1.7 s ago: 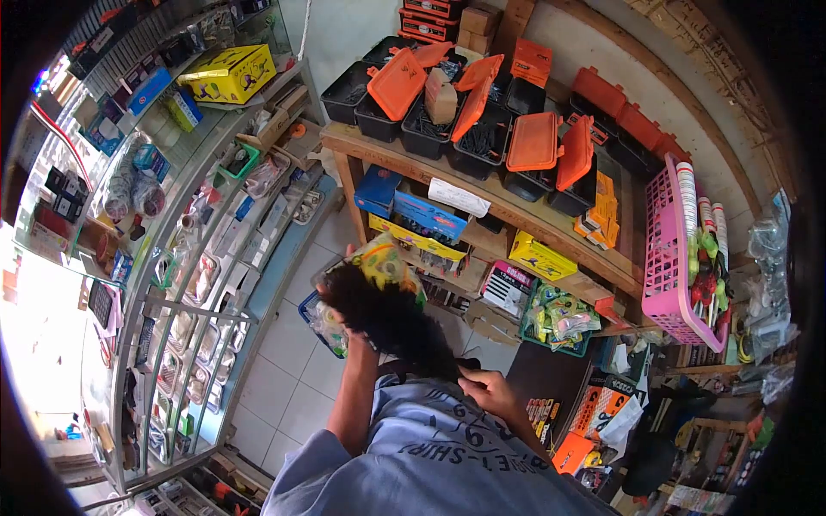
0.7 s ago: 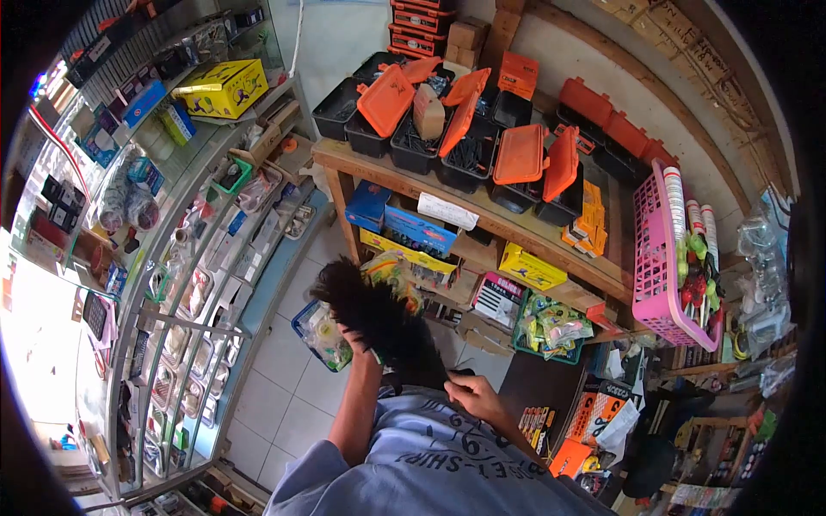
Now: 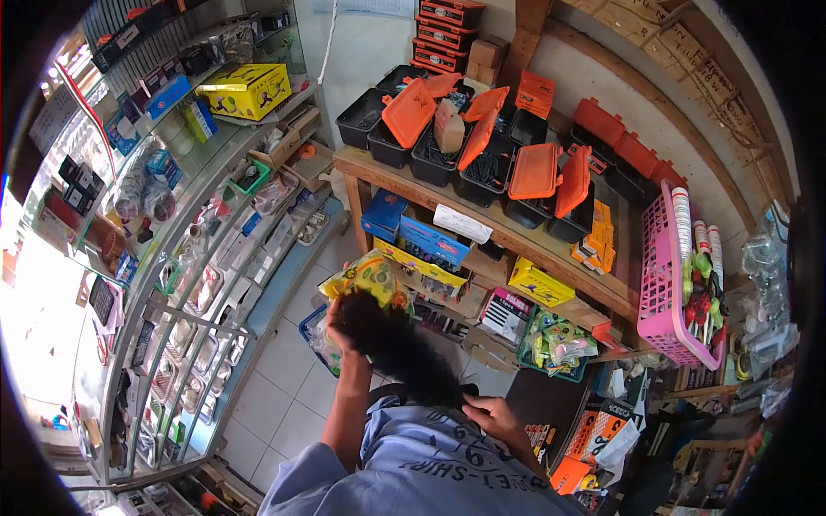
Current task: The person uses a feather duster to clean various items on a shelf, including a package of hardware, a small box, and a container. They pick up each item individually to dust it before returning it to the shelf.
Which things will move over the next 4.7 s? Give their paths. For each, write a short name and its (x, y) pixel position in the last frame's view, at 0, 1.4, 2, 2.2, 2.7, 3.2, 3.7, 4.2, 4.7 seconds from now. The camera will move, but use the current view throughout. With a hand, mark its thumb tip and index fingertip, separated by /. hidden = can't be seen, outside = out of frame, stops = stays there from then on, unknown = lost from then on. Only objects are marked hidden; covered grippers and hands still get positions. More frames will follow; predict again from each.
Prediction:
black feather duster with pink handle: (404, 352) (428, 323) (395, 344) (400, 341) (409, 338) (411, 332) (417, 323) (390, 342) (394, 357)
yellow, orange and green hardware packet: (369, 286) (371, 325) (392, 297) (387, 290) (391, 299) (381, 330) (370, 330) (389, 301) (382, 304)
left hand: (338, 297)/(351, 270) (347, 305)/(365, 286) (360, 302)/(373, 283) (346, 307)/(361, 293) (348, 307)/(371, 296) (343, 308)/(365, 300) (351, 311)/(372, 300) (361, 306)/(372, 295) (343, 309)/(365, 293)
right hand: (467, 406)/(463, 404) (476, 397)/(471, 396) (459, 394)/(454, 392) (463, 394)/(456, 390) (473, 388)/(468, 380) (477, 387)/(471, 383) (472, 390)/(467, 387) (458, 394)/(455, 396) (462, 400)/(462, 393)

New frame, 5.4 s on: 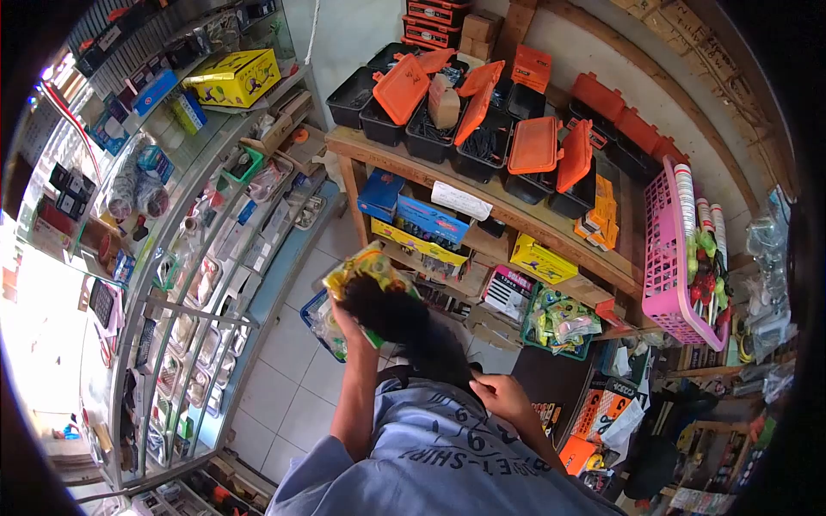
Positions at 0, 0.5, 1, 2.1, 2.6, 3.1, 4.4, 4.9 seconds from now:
black feather duster with pink handle: (413, 330) (414, 324) (411, 312) (430, 299) (415, 317) (404, 329) (423, 342) (421, 349)
yellow, orange and green hardware packet: (369, 281) (389, 280) (421, 280) (368, 292) (354, 289) (406, 282) (379, 287) (342, 286)
left hand: (338, 287)/(360, 268) (352, 282)/(377, 269) (367, 290)/(390, 279) (330, 275)/(356, 260) (320, 281)/(347, 265) (373, 288)/(390, 274) (347, 284)/(374, 270) (316, 294)/(323, 271)
right hand: (474, 382)/(474, 375) (471, 381)/(471, 386) (462, 374)/(471, 389) (468, 375)/(477, 394) (461, 381)/(471, 399) (465, 371)/(475, 387) (481, 391)/(488, 399) (483, 389)/(489, 396)

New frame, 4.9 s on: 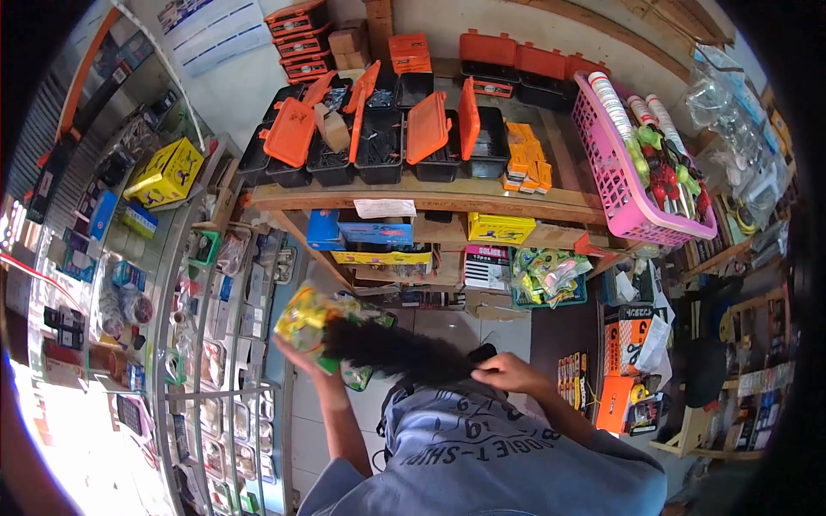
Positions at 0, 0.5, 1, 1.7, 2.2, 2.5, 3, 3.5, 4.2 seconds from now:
black feather duster with pink handle: (407, 355) (513, 255) (503, 234) (505, 255) stops
yellow, orange and green hardware packet: (311, 325) (321, 346) (334, 344) (517, 326) (601, 310) (602, 298) (576, 281) (576, 268) (574, 260)
left hand: (290, 341)/(291, 318) (288, 347)/(300, 327) (299, 344)/(312, 320) (481, 303)/(496, 292) (595, 309)/(590, 293) (599, 306)/(593, 284) (573, 291)/(567, 275) (571, 276)/(566, 259) (573, 264)/(564, 247)
right hand: (476, 372)/(487, 375) (513, 277)/(512, 281) (498, 243)/(518, 220) (561, 314)/(542, 305) (619, 305)/(608, 295) (617, 297)/(606, 289) (602, 277)/(589, 270) (608, 259)/(610, 250) (610, 279)/(615, 267)

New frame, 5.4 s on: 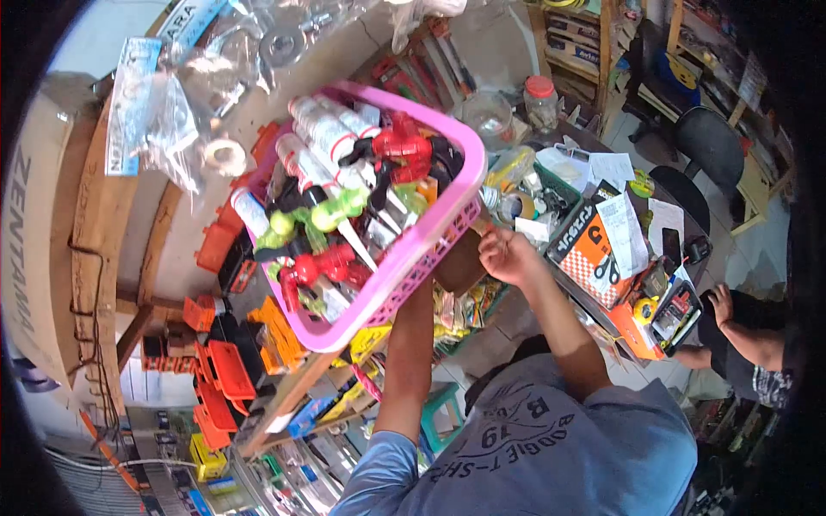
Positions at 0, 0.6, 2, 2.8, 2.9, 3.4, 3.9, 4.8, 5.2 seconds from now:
black feather duster with pink handle: (365, 381) (365, 381) (365, 381) (365, 381) (365, 381) (365, 381) (363, 378) (443, 363) (460, 356)
clear hardware packet with green CISAL header: hidden hidden (437, 314) (438, 323) (440, 328) (415, 394) (409, 410) (391, 347) (388, 344)
left hand: (393, 214)/(412, 197) (400, 244)/(414, 224) (439, 344)/(441, 335) (423, 344)/(440, 328) (425, 350)/(440, 333) (407, 403)/(408, 388) (400, 428)/(400, 409) (377, 380)/(383, 364) (373, 370)/(377, 356)
right hand: (494, 229)/(489, 226) (492, 227)/(492, 230) (438, 322)/(453, 328) (450, 356)/(451, 355) (456, 363)/(460, 362) (420, 375)/(424, 369) (350, 363)/(353, 373) (530, 359)/(516, 354) (554, 347)/(540, 339)

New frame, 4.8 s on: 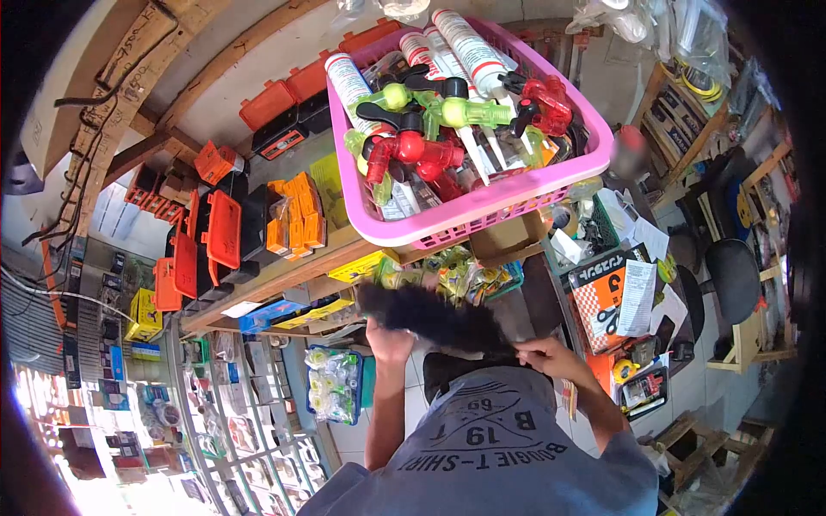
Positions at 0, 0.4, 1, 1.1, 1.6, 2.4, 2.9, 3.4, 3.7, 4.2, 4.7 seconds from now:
black feather duster with pink handle: (441, 321) (462, 322) (465, 306) (461, 324) (471, 307) (457, 303) (436, 301) (425, 303) (417, 326) (426, 344) (437, 352)
clear hardware packet with green CISAL header: (400, 281) (405, 276) (388, 299) (391, 288) (385, 299) (374, 298) (373, 310) (378, 318) (383, 291) (371, 301) (364, 304)
left hand: (369, 308)/(385, 294) (375, 295)/(389, 283) (358, 303)/(381, 281) (354, 306)/(378, 283) (354, 306)/(378, 283) (335, 318)/(368, 287) (334, 327)/(362, 295) (335, 330)/(363, 296) (335, 338)/(355, 304) (322, 339)/(348, 305) (318, 333)/(349, 305)
right hand: (523, 357)/(513, 345) (551, 356)/(541, 343) (557, 349)/(548, 336) (558, 350)/(549, 338) (562, 347)/(554, 335) (549, 347)/(541, 334) (529, 345)/(522, 334) (513, 351)/(506, 338) (509, 355)/(501, 341) (517, 357)/(507, 344) (529, 354)/(518, 344)

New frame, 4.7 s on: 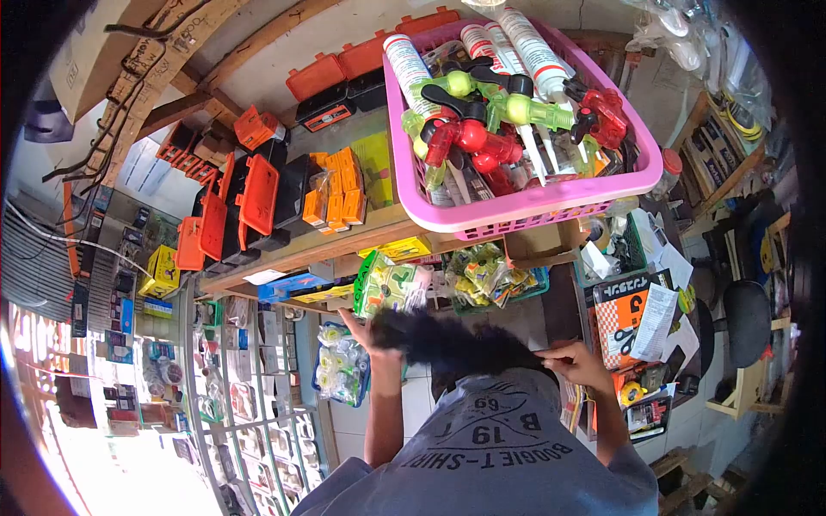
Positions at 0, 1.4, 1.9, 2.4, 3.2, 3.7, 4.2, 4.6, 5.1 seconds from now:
black feather duster with pink handle: (457, 346) (474, 360) (483, 354) (488, 343) (485, 366) (498, 306) (482, 323) (482, 343) (475, 353)
clear hardware packet with green CISAL header: (392, 288) (408, 328) (406, 333) (411, 347) (418, 340) (429, 349) (430, 351) (421, 337) (410, 320)
left hand: (342, 310)/(377, 286) (391, 334)/(396, 316) (381, 327)/(402, 318) (385, 326)/(409, 321) (389, 324)/(414, 320) (399, 326)/(425, 325) (393, 328)/(418, 323) (383, 318)/(411, 311) (372, 320)/(398, 308)
right hand: (547, 361)/(539, 349) (575, 364)/(564, 353) (585, 352)/(574, 343) (588, 351)/(579, 342) (587, 358)/(578, 348) (588, 344)/(580, 332) (574, 353)/(565, 341) (580, 359)/(570, 349) (573, 358)/(564, 346)

